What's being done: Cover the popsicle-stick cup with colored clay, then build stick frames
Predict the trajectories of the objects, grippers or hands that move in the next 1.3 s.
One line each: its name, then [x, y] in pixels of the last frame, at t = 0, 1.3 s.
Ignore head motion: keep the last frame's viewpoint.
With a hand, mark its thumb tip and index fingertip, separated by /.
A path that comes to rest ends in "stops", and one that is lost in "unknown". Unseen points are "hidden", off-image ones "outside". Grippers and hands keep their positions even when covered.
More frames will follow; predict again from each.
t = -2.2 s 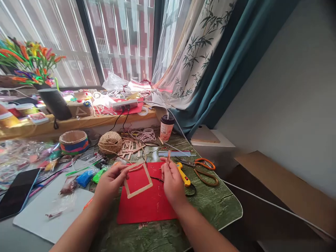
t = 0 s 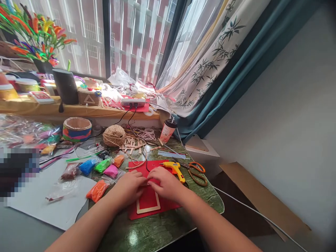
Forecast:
square popsicle-stick frame: [148, 198] [151, 206]
right hand: [149, 182]/[145, 182] [120, 147]/[122, 139]

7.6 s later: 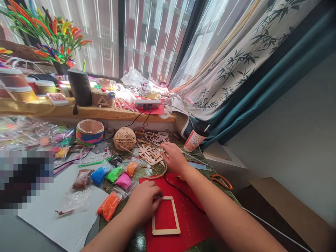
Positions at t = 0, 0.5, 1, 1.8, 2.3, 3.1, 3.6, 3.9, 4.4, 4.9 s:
square popsicle-stick frame: [165, 216] [165, 216] [165, 216] [164, 216] [164, 216] [164, 216] [164, 216] [164, 216] [163, 219] [159, 211]
U-shaped popsicle-stick frame: hidden hidden [149, 146] [158, 162] [151, 176] [152, 186] [163, 211] [165, 212] [161, 216] [158, 209]
left hand: [157, 199]/[162, 200] [157, 200]/[162, 200] [158, 199]/[161, 200] [150, 170]/[153, 171] [146, 167]/[146, 172] [148, 169]/[149, 179] [164, 194]/[161, 193] [160, 204]/[162, 200] [153, 198]/[157, 203] [155, 193]/[158, 195]
right hand: [163, 152]/[160, 146] [142, 153]/[141, 147] [148, 144]/[149, 147] [153, 146]/[156, 148] [168, 146]/[167, 149] [158, 151]/[157, 150] [170, 214]/[171, 212] [174, 222]/[175, 199] [173, 218]/[169, 205] [169, 221]/[168, 206]

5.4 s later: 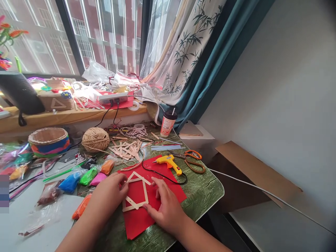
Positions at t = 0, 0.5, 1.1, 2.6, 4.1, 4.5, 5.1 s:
square popsicle-stick frame: [135, 195] [133, 194] [132, 194] [129, 199] [129, 200] [136, 194] [136, 196]
U-shaped popsicle-stick frame: [138, 189] [133, 191] [131, 193] [134, 192] [130, 199] [136, 194] [136, 196]
left hand: [125, 182]/[127, 183] [122, 183]/[119, 181] [125, 210]/[131, 180] [131, 208]/[127, 175] [119, 193]/[118, 197] [131, 201]/[131, 203] [135, 212]/[132, 218]
right hand: [146, 205]/[149, 181] [144, 208]/[140, 200] [146, 203]/[141, 202] [149, 188]/[153, 191] [141, 221]/[139, 185] [138, 215]/[145, 184] [144, 211]/[145, 188]

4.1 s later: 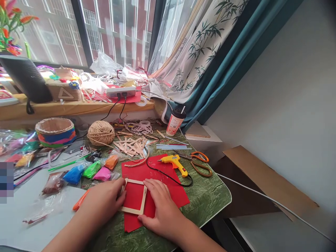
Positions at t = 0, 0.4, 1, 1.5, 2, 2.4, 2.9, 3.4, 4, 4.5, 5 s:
square popsicle-stick frame: [132, 197] [139, 192] [139, 194] [136, 196] [138, 191] stops
U-shaped popsicle-stick frame: [132, 196] [139, 191] [139, 194] [135, 197] [139, 197] [140, 209] [140, 187] [139, 188] [138, 189] [138, 190] [132, 232]
left hand: [122, 189]/[121, 193] [134, 199]/[134, 200] [137, 210]/[134, 216] [130, 218]/[126, 214] [125, 206]/[125, 210] [128, 205]/[130, 209] [129, 182]/[129, 174] [126, 187]/[129, 181] [127, 215]/[132, 178] [130, 214]/[134, 179] [134, 191]/[123, 207]
right hand: [143, 219]/[142, 183] [140, 212]/[148, 182] [146, 209]/[148, 186] [150, 204]/[150, 200] [147, 214]/[148, 214] [154, 196]/[151, 192] [149, 185]/[153, 178] [148, 192]/[145, 178] [148, 190]/[146, 180] [146, 189]/[147, 181] [154, 186]/[147, 190]

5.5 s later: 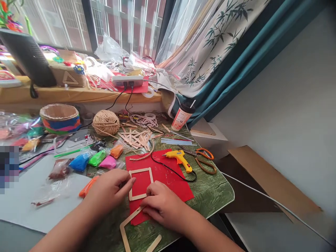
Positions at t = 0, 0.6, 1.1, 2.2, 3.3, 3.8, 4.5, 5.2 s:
square popsicle-stick frame: [141, 183] [136, 171] [134, 178] [127, 191] [118, 189] stops
U-shaped popsicle-stick frame: [135, 230] [139, 222] [140, 223] [159, 191] [152, 187] [147, 188] stops
yellow hot glue gun: [180, 157] [180, 157] [180, 157] [180, 157] [192, 155] [205, 145] [178, 169] [174, 171]
left hand: [134, 179]/[127, 188] [132, 180]/[135, 179] [128, 189]/[127, 192] [125, 199]/[124, 205] [140, 200]/[148, 183] [140, 197]/[147, 180] stops
right hand: [144, 209]/[141, 207] [151, 204]/[150, 200] [150, 203]/[151, 205] [167, 176]/[165, 178] [187, 163]/[186, 157] [200, 152]/[199, 147] [174, 178]/[174, 173] [171, 181]/[172, 176]

